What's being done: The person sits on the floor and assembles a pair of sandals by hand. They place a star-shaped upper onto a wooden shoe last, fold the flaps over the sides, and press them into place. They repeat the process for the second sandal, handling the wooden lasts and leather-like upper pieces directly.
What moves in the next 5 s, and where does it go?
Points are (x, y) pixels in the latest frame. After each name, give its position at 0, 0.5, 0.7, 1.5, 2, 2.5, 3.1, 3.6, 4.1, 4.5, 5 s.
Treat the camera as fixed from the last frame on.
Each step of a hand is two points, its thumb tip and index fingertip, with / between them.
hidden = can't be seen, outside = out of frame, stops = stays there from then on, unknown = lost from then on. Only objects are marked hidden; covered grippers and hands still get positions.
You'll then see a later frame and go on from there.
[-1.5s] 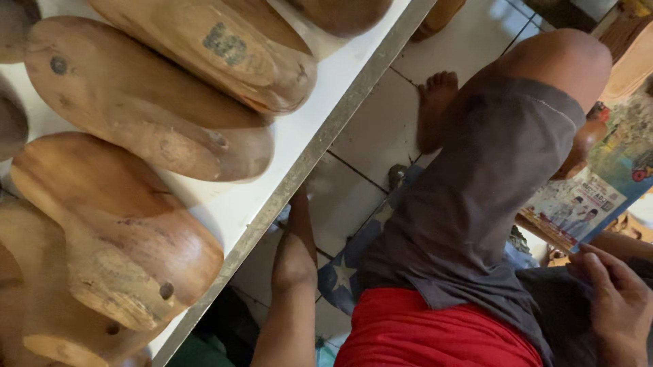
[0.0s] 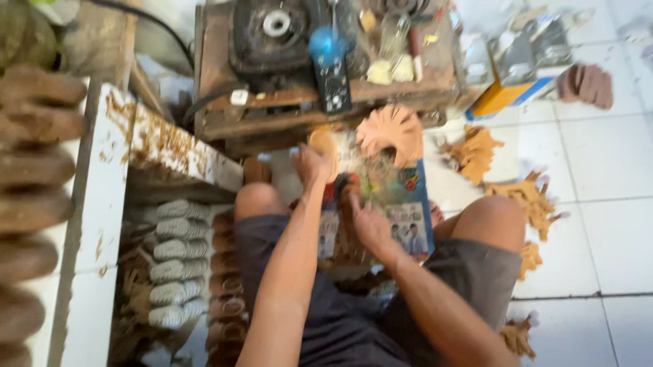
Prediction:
brown wooden shoe last: (348, 196) (340, 194) (339, 198) (362, 241) (359, 255) (341, 235) (356, 229) (400, 160) (394, 136) (398, 194) (390, 242)
tan oval insole: (323, 149) (317, 143) (285, 184) (351, 199) (354, 210) hidden hidden hidden hidden hidden (384, 193)
tan star-shaped sandal upper: (391, 131) (391, 131) (391, 131) (391, 131) (391, 131) (391, 131) (381, 138) (387, 125) (485, 93) (448, 202) (453, 233)
left hand: (326, 138)/(308, 130) (318, 143)/(306, 140) (266, 176)/(284, 171) (372, 287)/(337, 203) (372, 307)/(342, 218) (348, 264)/(324, 207) (366, 247)/(351, 206) (415, 183)/(399, 137) (404, 147)/(383, 116) (406, 236)/(381, 157) (398, 305)/(378, 201)
right hand: (357, 205)/(346, 175) (339, 213)/(340, 178) (336, 211)/(350, 188) (376, 276)/(395, 248) (379, 282)/(393, 259) (373, 276)/(378, 245) (379, 145)/(379, 125) (387, 132)/(384, 122) (486, 106)/(485, 96) (406, 234)/(432, 210) (399, 270)/(428, 255)

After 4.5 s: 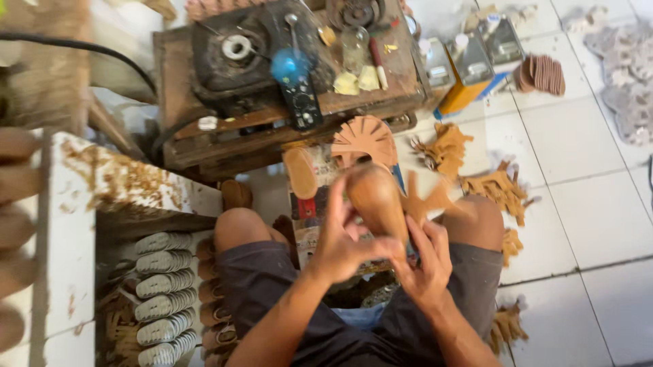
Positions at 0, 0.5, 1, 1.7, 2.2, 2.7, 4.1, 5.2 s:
brown wooden shoe last: (377, 204) (377, 249) (377, 256) (371, 248) (345, 256) (360, 334) outside outside
tan star-shaped sandal upper: (426, 202) (431, 241) (431, 244) (430, 239) (418, 234) (351, 304) outside outside
left hand: (390, 244)/(357, 169) (390, 314)/(359, 214) (391, 316)/(355, 221) (384, 309)/(354, 213) (356, 281)/(337, 217) (368, 361)/(357, 284) outside outside
right hand: (390, 240)/(411, 214) (388, 276)/(413, 259) (390, 276)/(413, 256) (384, 274)/(407, 255) (414, 256)/(417, 241) (367, 311)/(384, 258) outside outside

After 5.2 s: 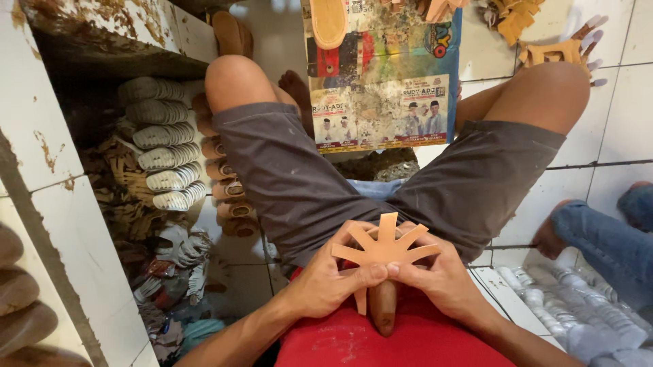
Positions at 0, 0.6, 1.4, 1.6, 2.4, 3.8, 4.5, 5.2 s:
brown wooden shoe last: (383, 299) (380, 300) (381, 301) (381, 302) (366, 312) (357, 320) (377, 322) (403, 317)
tan oval insole: hidden hidden hidden hidden hidden (357, 269) (382, 263) (410, 256)
tan star-shaped sandal upper: (384, 254) (382, 254) (380, 257) (380, 257) (353, 271) (342, 291) (374, 281) (421, 280)
left hand: (381, 271)/(381, 235) (379, 269)/(378, 237) (378, 275)/(377, 239) (379, 276)/(378, 239) (349, 287)/(347, 247) (340, 307)/(339, 258) (367, 304)/(365, 265) (404, 302)/(391, 265)
right hand: (392, 267)/(388, 242) (391, 265)/(387, 248) (389, 268)/(383, 246) (392, 270)/(383, 247) (379, 287)/(379, 276) (371, 283)/(367, 286) (409, 301)/(387, 225) (433, 295)/(415, 254)

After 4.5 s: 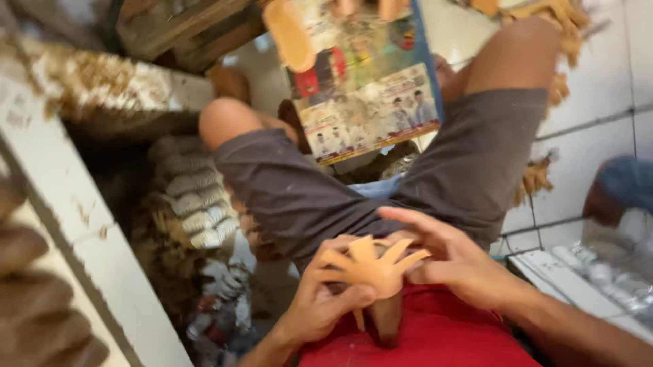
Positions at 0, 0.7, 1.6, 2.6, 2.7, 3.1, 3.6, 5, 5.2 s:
brown wooden shoe last: (385, 310) (411, 301) (396, 260) (424, 258) (423, 256) (381, 261) (420, 298) (387, 298) (390, 299)
tan oval insole: (382, 252) (405, 239) hidden (407, 202) (405, 201) (413, 219) (423, 244) hidden hidden
tan star-shaped sandal upper: (374, 270) (420, 260) (393, 219) (423, 219) (422, 217) (379, 216) (430, 271) (385, 254) (394, 258)
left hand: (371, 293)/(364, 256) (405, 284)/(390, 251) (359, 226)/(371, 224) (384, 227)/(389, 232) (382, 222)/(387, 225) (352, 227)/(361, 220) (390, 260)/(396, 258) (391, 260)/(383, 234) (395, 265)/(385, 236)
right hand: (410, 282)/(380, 214) (433, 272)/(415, 237) (409, 225)/(393, 196) (449, 213)/(420, 195) (443, 211)/(417, 190) (392, 226)/(377, 200) (459, 273)/(434, 250) (401, 227)/(411, 218) (396, 218)/(405, 217)

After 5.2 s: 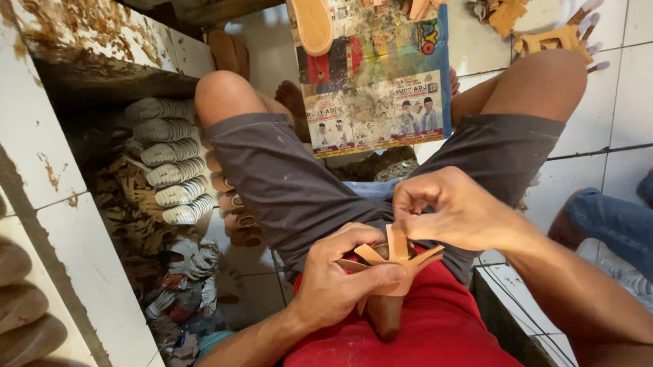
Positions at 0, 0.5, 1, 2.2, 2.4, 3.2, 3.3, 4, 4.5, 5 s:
brown wooden shoe last: (386, 308) (385, 313) (381, 312) (391, 335) (390, 327) (364, 304) (365, 304) (369, 309) (374, 307) (376, 312)
tan star-shaped sandal upper: (394, 267) (392, 280) (390, 281) (392, 336) (392, 331) (352, 278) (354, 279) (366, 282) (373, 281) (379, 290)
left hand: (395, 275)/(387, 243) (396, 291)/(387, 251) (391, 289)/(384, 256) (385, 350)/(380, 316) (386, 346)/(376, 310) (337, 278)/(336, 248) (339, 281)/(338, 249) (360, 289)/(357, 257) (366, 288)/(364, 254) (375, 305)/(372, 266)
right hand: (402, 227)/(410, 228) (397, 246)/(401, 251) (404, 257)/(399, 243) (413, 339)/(401, 315) (414, 328)/(399, 307) (375, 249)/(369, 250) (374, 251)/(371, 254) (392, 259)/(361, 226) (391, 247)/(390, 253) (393, 264)/(388, 266)

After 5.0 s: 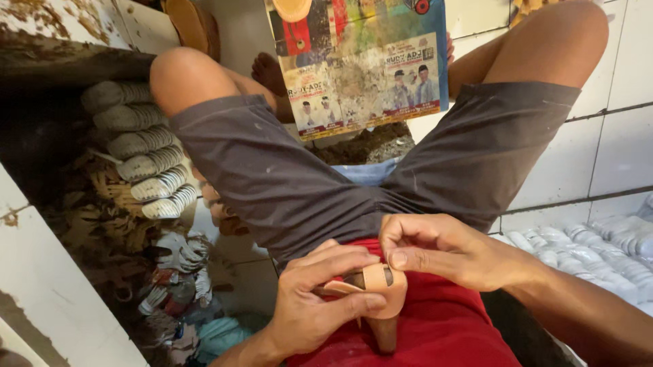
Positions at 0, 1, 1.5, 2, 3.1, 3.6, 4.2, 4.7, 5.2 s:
brown wooden shoe last: (381, 314) (399, 306) (398, 315) (391, 311) (394, 229) (412, 134) (433, 110) (378, 99) (341, 60)
tan oval insole: hidden hidden hidden hidden (393, 237) (413, 142) hidden hidden hidden
tan star-shaped sandal upper: (382, 288) (395, 273) (399, 290) (389, 281) (398, 196) (421, 83) (412, 72) (366, 65) (348, 46)
left hand: (379, 305)/(373, 263) (367, 263)/(370, 259) (385, 272)/(411, 234) (365, 273)/(376, 249) (401, 212)/(400, 178) (401, 88)/(414, 44) (421, 90)/(417, 43) (393, 99)/(374, 45) (352, 78)/(329, 40)
right hand: (397, 260)/(390, 260) (420, 265)/(409, 230) (439, 301)/(416, 254) (416, 278)/(399, 212) (422, 189)/(388, 183) (416, 143)/(380, 149) (418, 152)/(472, 104) (432, 143)/(471, 104) (578, 69)/(586, 62)

